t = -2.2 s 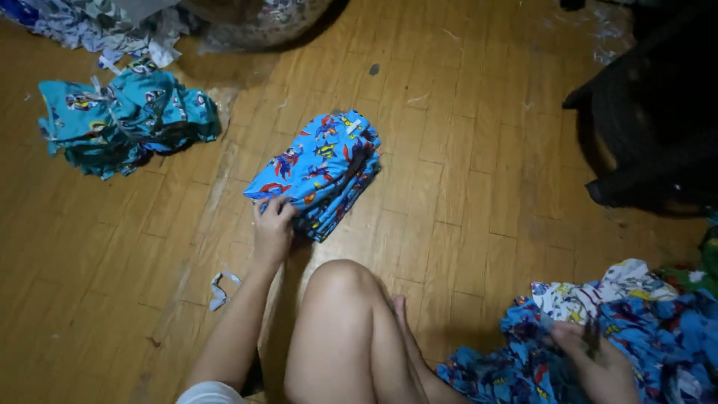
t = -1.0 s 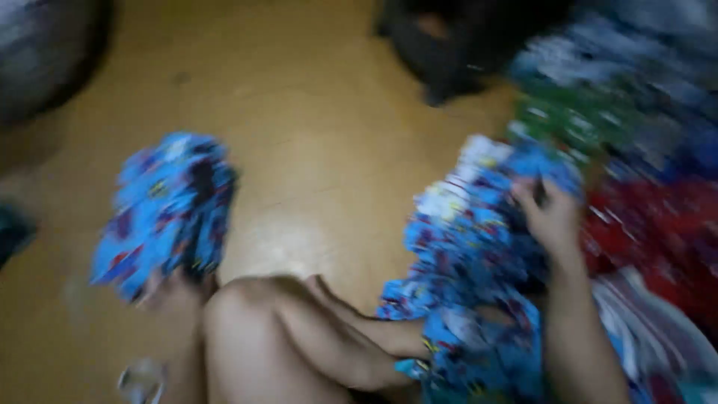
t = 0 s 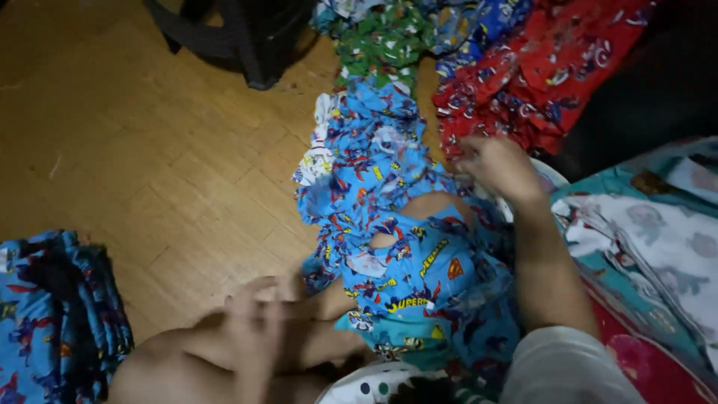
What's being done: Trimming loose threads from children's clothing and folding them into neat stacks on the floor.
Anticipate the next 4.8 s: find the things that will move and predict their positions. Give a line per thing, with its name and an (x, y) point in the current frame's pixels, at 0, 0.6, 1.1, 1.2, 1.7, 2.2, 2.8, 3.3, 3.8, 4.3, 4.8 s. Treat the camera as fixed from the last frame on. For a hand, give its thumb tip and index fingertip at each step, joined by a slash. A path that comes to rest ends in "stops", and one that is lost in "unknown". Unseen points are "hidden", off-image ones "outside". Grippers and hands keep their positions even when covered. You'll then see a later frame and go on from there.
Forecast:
green-handled thread snips: hidden hidden (631, 83) (627, 95) (481, 53) (396, 29) (296, 168) (273, 200) (264, 194) (257, 206) (253, 221)
blue Superman-print garment: (482, 230) (482, 230) (540, 132) (545, 125) (367, 293) stops
blue Superman-print garment: (379, 103) (379, 103) (379, 103) (379, 103) (379, 103) (375, 74) (289, 259) (285, 239) (274, 253) (216, 264) (217, 258)
left hand: (278, 296)/(279, 288) (326, 302)/(329, 289) (305, 285)/(303, 280) (307, 287)/(306, 282) (296, 280)/(295, 281) (288, 253)/(280, 241) (235, 213)/(233, 216) (258, 238)/(256, 236) (239, 259)/(248, 253) (208, 246)/(190, 255) (223, 237)/(204, 256)
right hand: (461, 167)/(467, 153) (516, 207)/(519, 202) (599, 96)/(606, 79) (612, 116)/(617, 93) (487, 105)/(477, 101) (374, 57)/(380, 42) (294, 197)/(277, 181) (280, 217)/(264, 203) (261, 215)/(258, 207) (248, 226)/(228, 197) (242, 248)/(230, 225)

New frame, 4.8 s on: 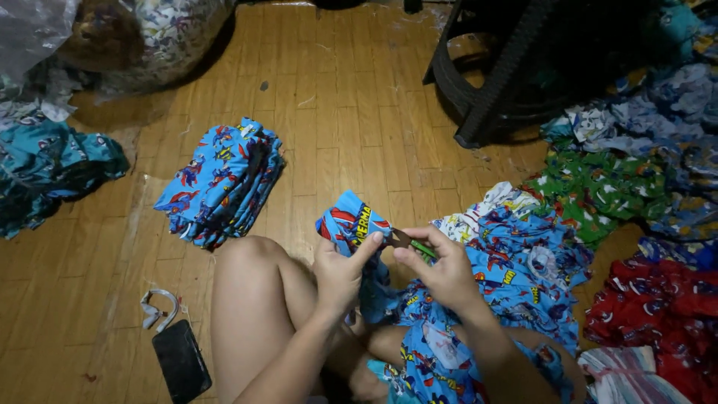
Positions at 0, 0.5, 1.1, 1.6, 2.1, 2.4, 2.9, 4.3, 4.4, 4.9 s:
green-handled thread snips: (413, 244) (428, 232) hidden hidden (489, 219) (475, 225) (460, 240) (419, 246) (420, 246) (424, 251)
blue Superman-print garment: (359, 241) (360, 244) (407, 290) (412, 275) (378, 293) (382, 285) (397, 290) (363, 241) stops
left hand: (387, 236)/(364, 235) (397, 240)/(372, 239) (339, 239)/(373, 262) (388, 313)/(372, 303) (395, 295)/(384, 282) (392, 295)/(376, 279) (385, 283)/(371, 280) (406, 236)/(378, 238) (408, 239)/(379, 240) (397, 248)/(375, 238)
right hand: (390, 254)/(396, 232) (411, 242)/(415, 222) (447, 240)/(449, 208) (436, 246)/(443, 236) (466, 213)/(463, 228) (442, 229)/(455, 209) (438, 245)/(430, 244) (396, 255)/(407, 233) (397, 253)/(407, 235) (402, 251)/(409, 237)

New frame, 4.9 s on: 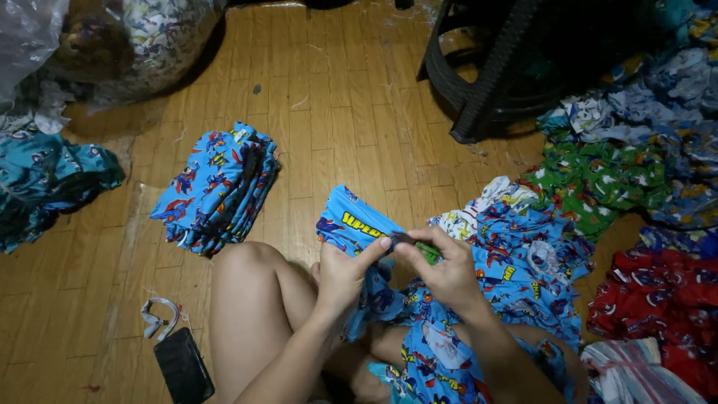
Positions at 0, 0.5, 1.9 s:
green-handled thread snips: (420, 248) (482, 220) (309, 326)
blue Superman-print garment: (361, 241) (354, 274) (246, 305)
left hand: (393, 246)/(370, 237) (322, 297)/(318, 277) (179, 361)/(189, 344)
right hand: (398, 248)/(405, 235) (446, 218)/(450, 228) (283, 337)/(293, 318)

